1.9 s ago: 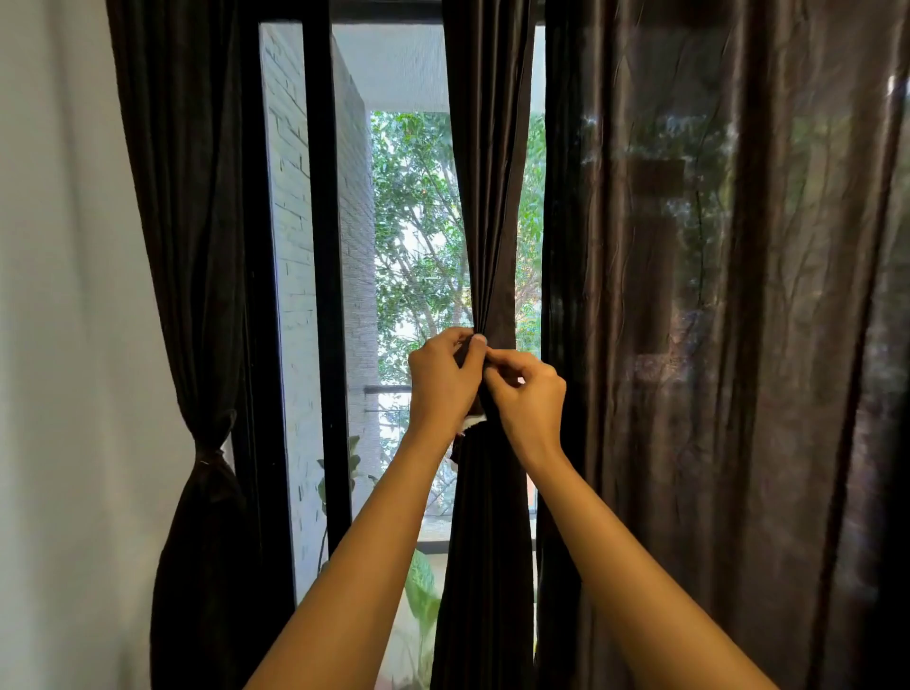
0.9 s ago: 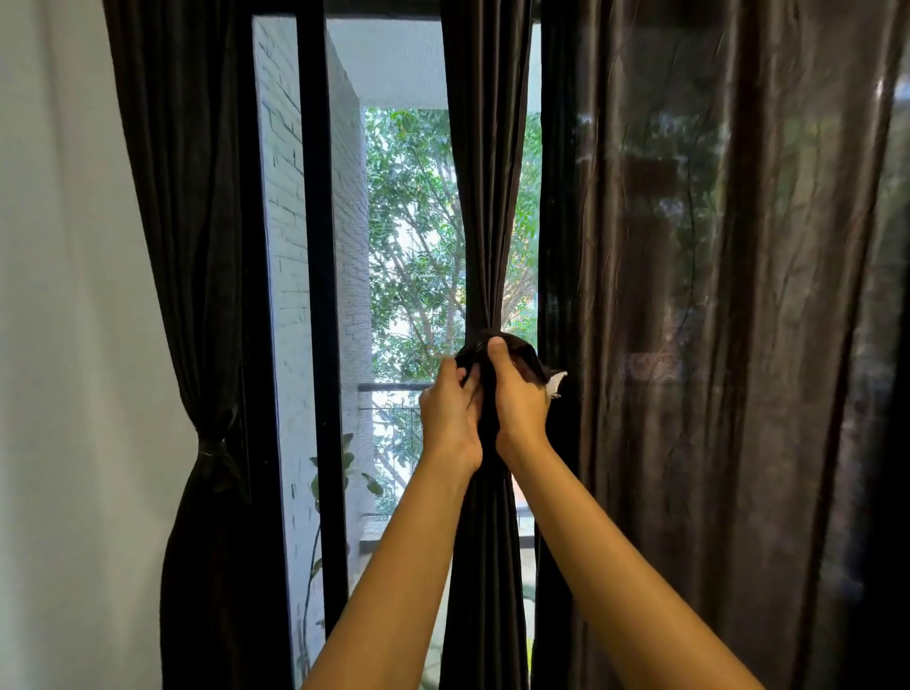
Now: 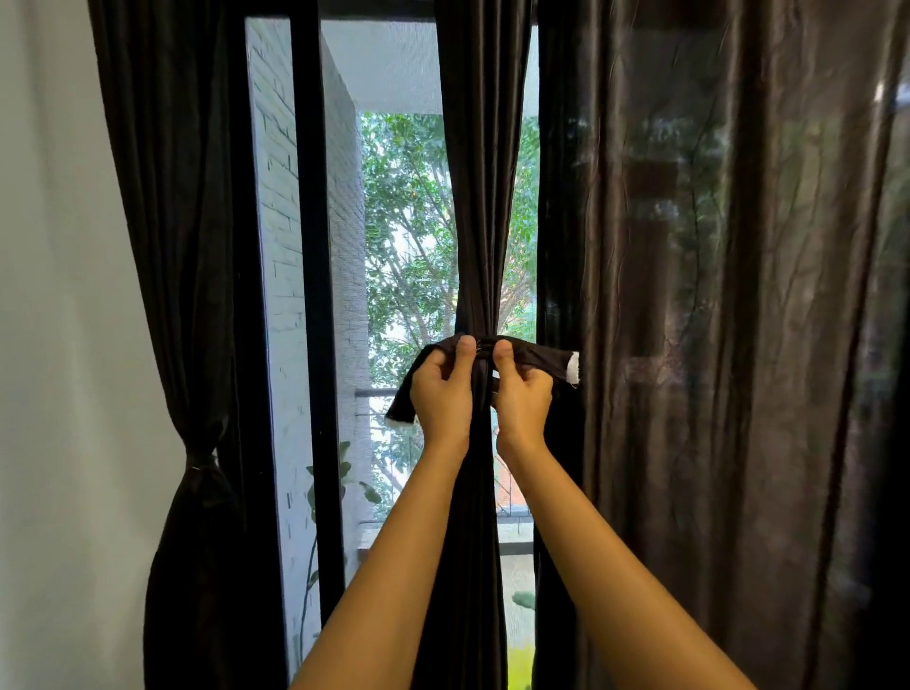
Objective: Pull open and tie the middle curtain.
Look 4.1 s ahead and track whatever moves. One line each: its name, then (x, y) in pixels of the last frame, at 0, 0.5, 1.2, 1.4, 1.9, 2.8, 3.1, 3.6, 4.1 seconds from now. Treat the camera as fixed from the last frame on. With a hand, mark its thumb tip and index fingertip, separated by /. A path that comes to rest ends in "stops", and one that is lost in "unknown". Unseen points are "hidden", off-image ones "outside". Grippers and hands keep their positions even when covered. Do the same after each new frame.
left hand: (466, 335)/(475, 359) (454, 354)/(457, 355) (450, 349)/(453, 366) (453, 351)/(453, 364) (455, 349)/(457, 363) (450, 346)/(449, 359) (453, 346)/(457, 389) (496, 367)/(486, 360) (474, 368)/(463, 346)
right hand: (499, 343)/(485, 355) (504, 346)/(488, 369) (497, 344)/(484, 378) (497, 345)/(493, 381) (503, 345)/(491, 369) (494, 351)/(489, 355) (493, 346)/(489, 353) (494, 343)/(497, 349) (493, 343)/(501, 344)

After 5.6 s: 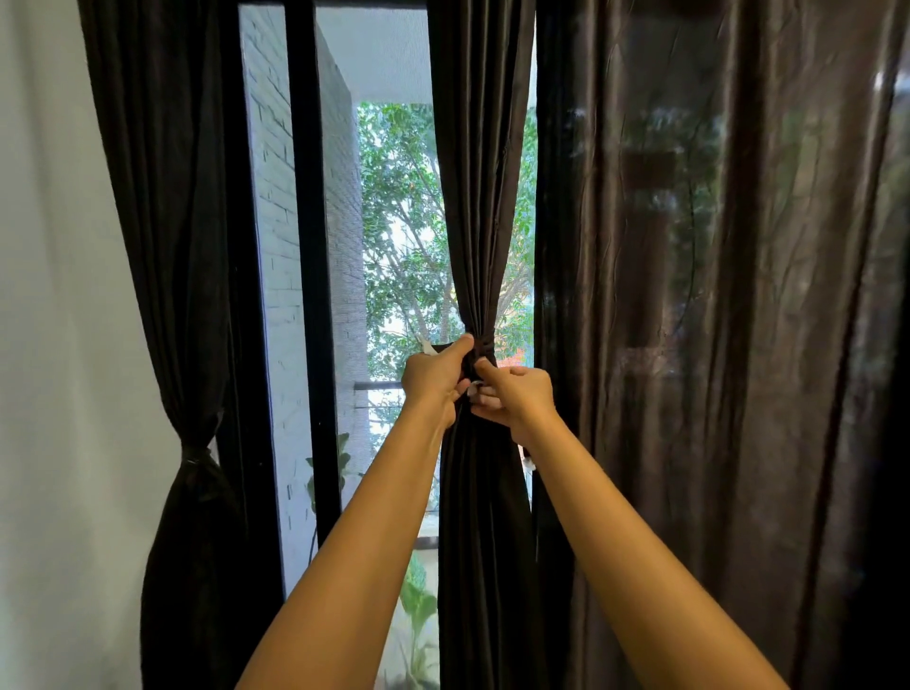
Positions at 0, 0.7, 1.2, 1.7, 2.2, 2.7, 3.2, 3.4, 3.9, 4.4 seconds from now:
brown tieback strap with white tips: (479, 351) (475, 352) (471, 353) (476, 350) (473, 344) (475, 331) (473, 337) stops
left hand: (471, 336)/(463, 354) (464, 354)/(462, 365) (454, 351)/(451, 372) (465, 348)/(462, 367) (455, 346)/(456, 365) (459, 337)/(460, 356) (463, 356)/(462, 367) (466, 356)/(459, 368) (462, 368)/(456, 382) (472, 401)/(468, 421)
right hand: (474, 360)/(485, 381) (475, 326)/(475, 349) (461, 338)/(478, 360) (481, 352)/(487, 347) (513, 311)/(506, 324) (492, 311)/(484, 307) (474, 335)/(485, 318) (476, 339)/(496, 331) (483, 291)/(489, 283) (504, 297)/(510, 297)

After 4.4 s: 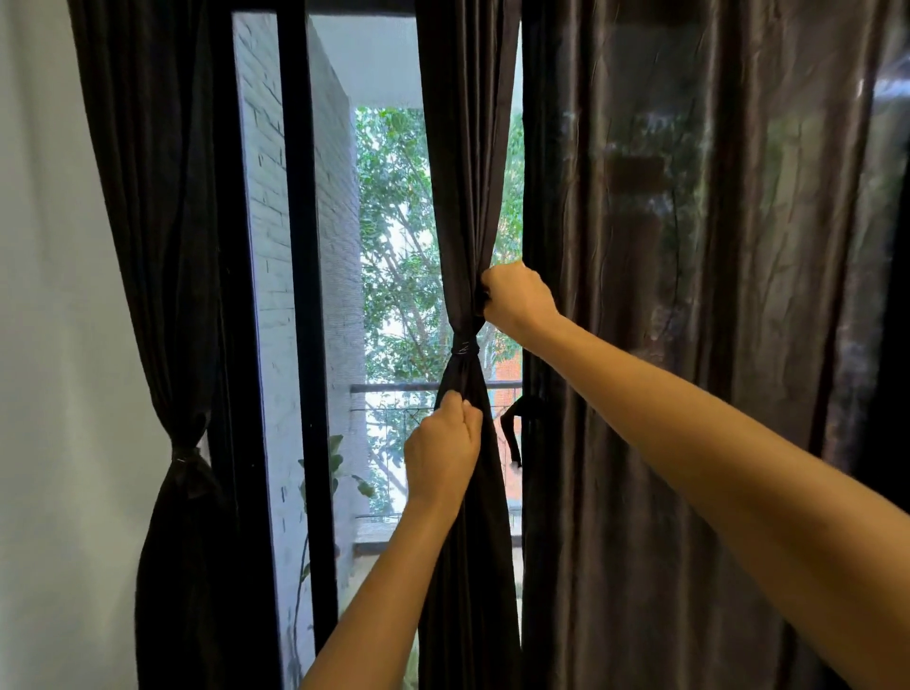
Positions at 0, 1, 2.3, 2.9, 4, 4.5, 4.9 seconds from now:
dark brown curtain: (465, 316) (646, 273) stops
dark brown curtain: (688, 334) (713, 324) (791, 220) outside outside outside outside
left hand: (461, 403)/(456, 422) (614, 263)/(570, 230) (656, 157)/(658, 115) (881, 138)/(889, 99) (788, 175)/(791, 103) (736, 191)/(772, 129) (742, 213)/(765, 164)
right hand: (493, 301)/(498, 301) (688, 265)/(705, 240) (808, 153)/(809, 134) outside (798, 130)/(810, 70) (784, 134)/(792, 82) (872, 182)/(853, 163)

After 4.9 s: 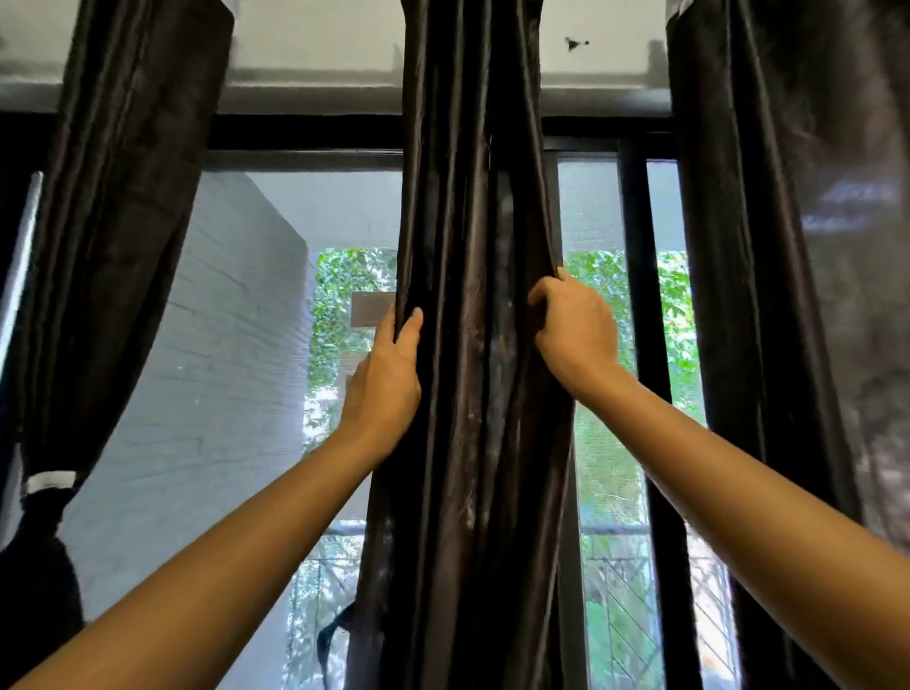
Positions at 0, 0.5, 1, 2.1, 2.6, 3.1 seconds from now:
dark brown curtain: (472, 398) (471, 420) (469, 432) (491, 475) (492, 510) (489, 545)
left hand: (396, 361)/(416, 302) (467, 390)/(428, 393) (493, 435)/(455, 433) (469, 515)/(474, 537) (478, 591)/(481, 564) (475, 653)/(463, 603)
right hand: (566, 322)/(544, 300) (499, 363)/(526, 401) (484, 424)/(505, 429) (529, 552)/(515, 555) (504, 588)/(495, 602) (495, 687)/(481, 685)

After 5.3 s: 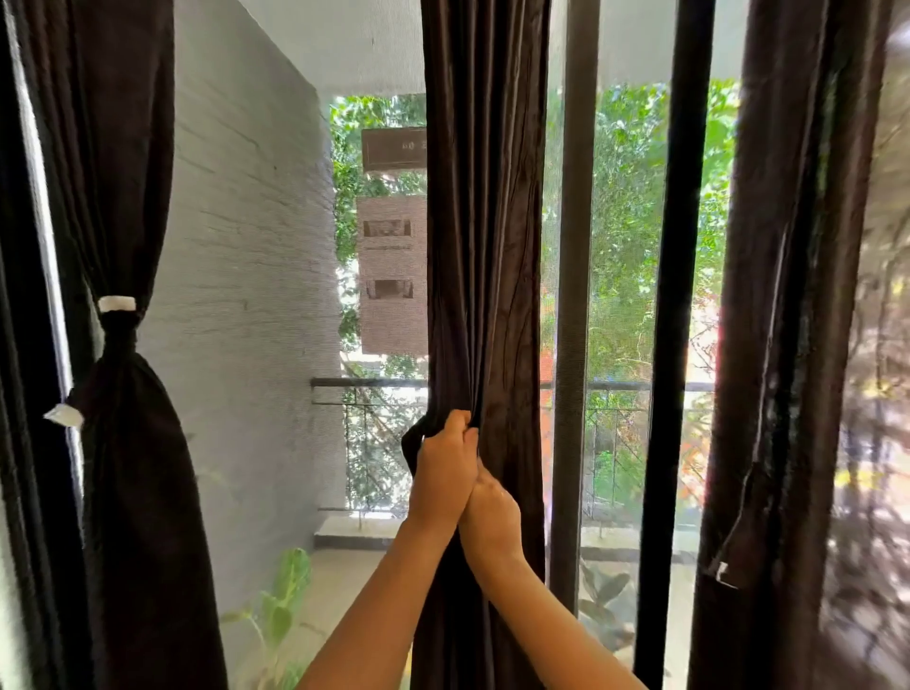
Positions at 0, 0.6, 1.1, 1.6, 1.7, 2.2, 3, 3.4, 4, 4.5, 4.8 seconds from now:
dark brown curtain: (483, 349) (486, 353) (486, 358) (482, 359) (481, 362) (477, 365) (475, 358) (479, 364) (478, 368) (473, 367) (471, 370)
brown tieback strap with white tips: (412, 445) (412, 445) (412, 445) (412, 445) (412, 445) (412, 445) (416, 443) (437, 464) (463, 471) (462, 454) (460, 456)
left hand: (470, 421)/(468, 410) (495, 426)/(483, 420) (468, 434)/(465, 431) (473, 443)/(485, 436) (470, 446)/(493, 443) (476, 458)/(488, 458) (433, 451)/(424, 440) (445, 461)/(444, 446) (467, 477)/(472, 450) (469, 490)/(473, 454) (462, 492)/(471, 466)
right hand: (451, 505)/(459, 463) (464, 488)/(457, 478) (533, 421)/(569, 383) (496, 441)/(484, 418) (488, 448)/(474, 424) (458, 436)/(460, 439) (481, 466)/(494, 416) (462, 507)/(467, 492) (475, 475)/(484, 432) (479, 488)/(473, 440) (480, 484)/(465, 458)

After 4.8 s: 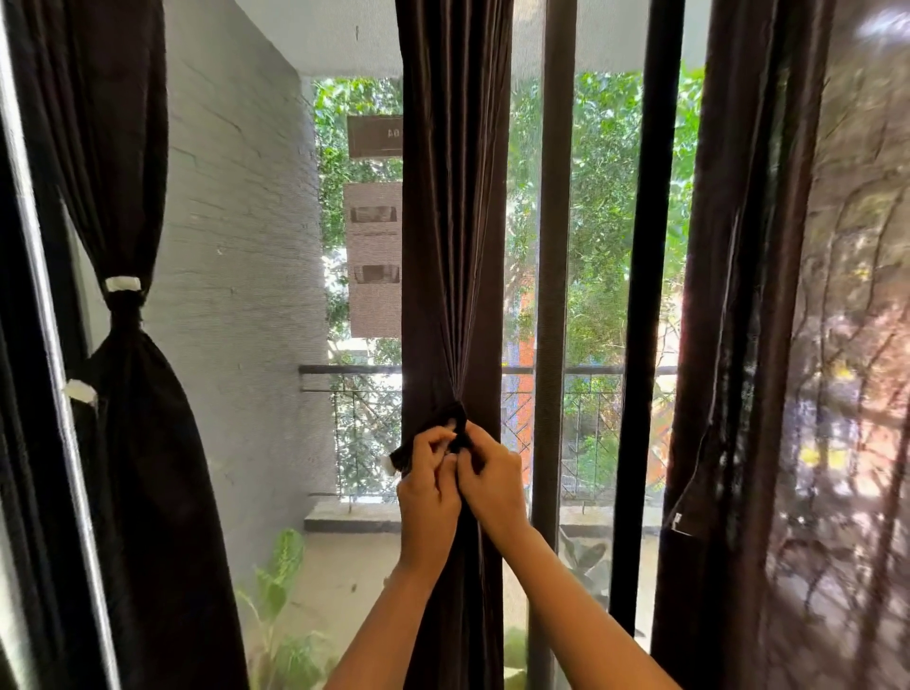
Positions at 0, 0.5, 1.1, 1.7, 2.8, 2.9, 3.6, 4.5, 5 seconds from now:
brown tieback strap with white tips: (444, 421) (481, 425) (460, 412) (461, 410) (449, 411) stops
left hand: (446, 456)/(453, 432) (461, 490)/(487, 426) (439, 437)/(444, 442) (441, 423)/(446, 430) (437, 411)/(440, 404) (436, 411)/(442, 424) (430, 412)/(443, 462) stops
right hand: (462, 450)/(449, 427) (454, 440)/(460, 432) (457, 416)/(469, 460) (451, 412)/(461, 439) (462, 408)/(466, 437) (465, 407)/(474, 444) (471, 406)/(471, 449) stops

